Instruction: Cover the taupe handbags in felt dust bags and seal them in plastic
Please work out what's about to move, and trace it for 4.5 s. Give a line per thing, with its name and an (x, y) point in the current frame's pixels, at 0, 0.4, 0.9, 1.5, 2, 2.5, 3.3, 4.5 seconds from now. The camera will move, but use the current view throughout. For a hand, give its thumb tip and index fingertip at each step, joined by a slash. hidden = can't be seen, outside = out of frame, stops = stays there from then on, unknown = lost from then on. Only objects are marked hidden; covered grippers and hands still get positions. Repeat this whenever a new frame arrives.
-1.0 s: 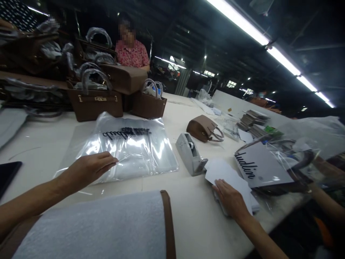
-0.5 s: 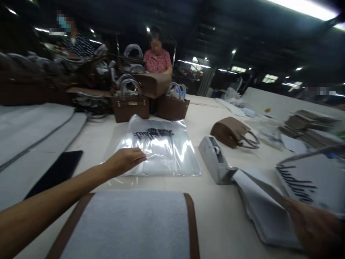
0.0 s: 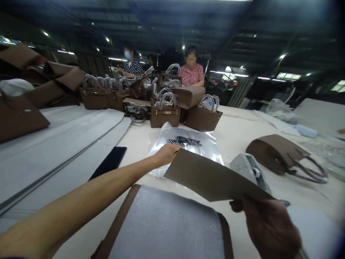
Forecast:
cardboard sheet, tan on one side and white on the other: (213, 178) (193, 175) (186, 174) (195, 166) (183, 159) (188, 165) (197, 176) (199, 149)
clear plastic bag with black logo: (186, 150) (190, 142) (190, 144) (186, 153) (183, 151) (179, 153) (191, 147) (171, 167)
left hand: (182, 150)/(179, 156) (184, 141)/(181, 144) (186, 151)/(181, 153) (183, 171)/(179, 171) (181, 170)/(178, 169) (178, 168)/(180, 168) (180, 159)/(179, 160) (171, 134)/(171, 137)
right hand: (240, 197)/(246, 199) (218, 186)/(219, 187) (207, 177)/(210, 184) (210, 163)/(210, 171) (202, 164)/(201, 170) unknown

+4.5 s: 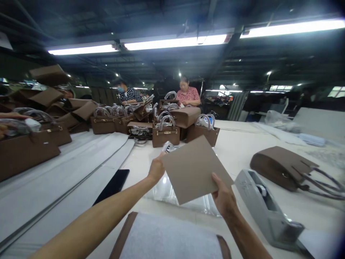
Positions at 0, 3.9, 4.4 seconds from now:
cardboard sheet, tan on one side and white on the other: (194, 170) (184, 168) (184, 168)
clear plastic bag with black logo: (172, 189) (181, 188) (183, 177)
white cardboard sheet: hidden outside (184, 241)
left hand: (170, 155)/(171, 157) outside/(169, 241) (162, 185)/(167, 180)

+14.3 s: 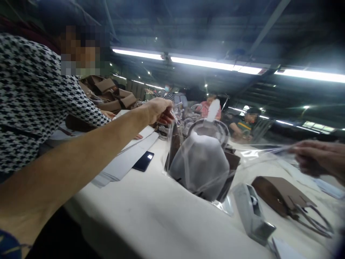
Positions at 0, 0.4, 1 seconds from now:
clear plastic bag with black logo: (204, 162) (192, 181) (191, 183)
taupe handbag with white felt cover: (202, 164) (190, 185) (189, 188)
left hand: (174, 111)/(175, 117) (168, 135)/(168, 140) (185, 181)/(187, 159)
right hand: (279, 152)/(282, 156) (250, 171)/(253, 180) (206, 163)/(218, 170)

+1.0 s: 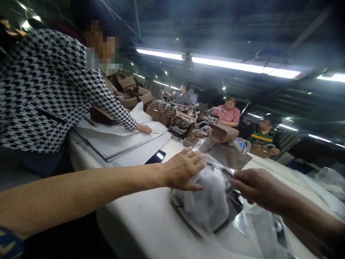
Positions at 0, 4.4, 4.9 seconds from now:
clear plastic bag with black logo: (210, 194) (240, 221) (241, 165)
taupe handbag with white felt cover: (208, 200) (240, 223) (237, 182)
white cardboard sheet: hidden (218, 226) (213, 163)
left hand: (205, 191)/(207, 167) (259, 178)/(241, 177) (256, 93)/(242, 105)
right hand: (231, 174)/(244, 186) (270, 175)/(277, 185) (309, 135)/(321, 135)

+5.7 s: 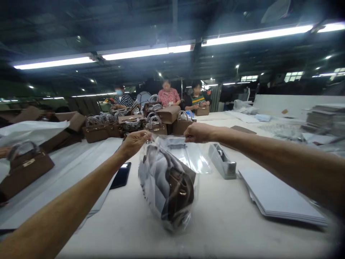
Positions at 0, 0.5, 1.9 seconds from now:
clear plastic bag with black logo: (168, 180) (163, 178) (165, 168)
taupe handbag with white felt cover: (170, 187) (166, 186) (168, 174)
white cardboard sheet: (148, 183) (148, 192) (150, 179)
left hand: (153, 134)/(153, 141) (146, 129)/(147, 136) (173, 136)/(170, 139)
right hand: (188, 142)/(192, 142) (177, 124)/(184, 126) (170, 143)/(173, 144)

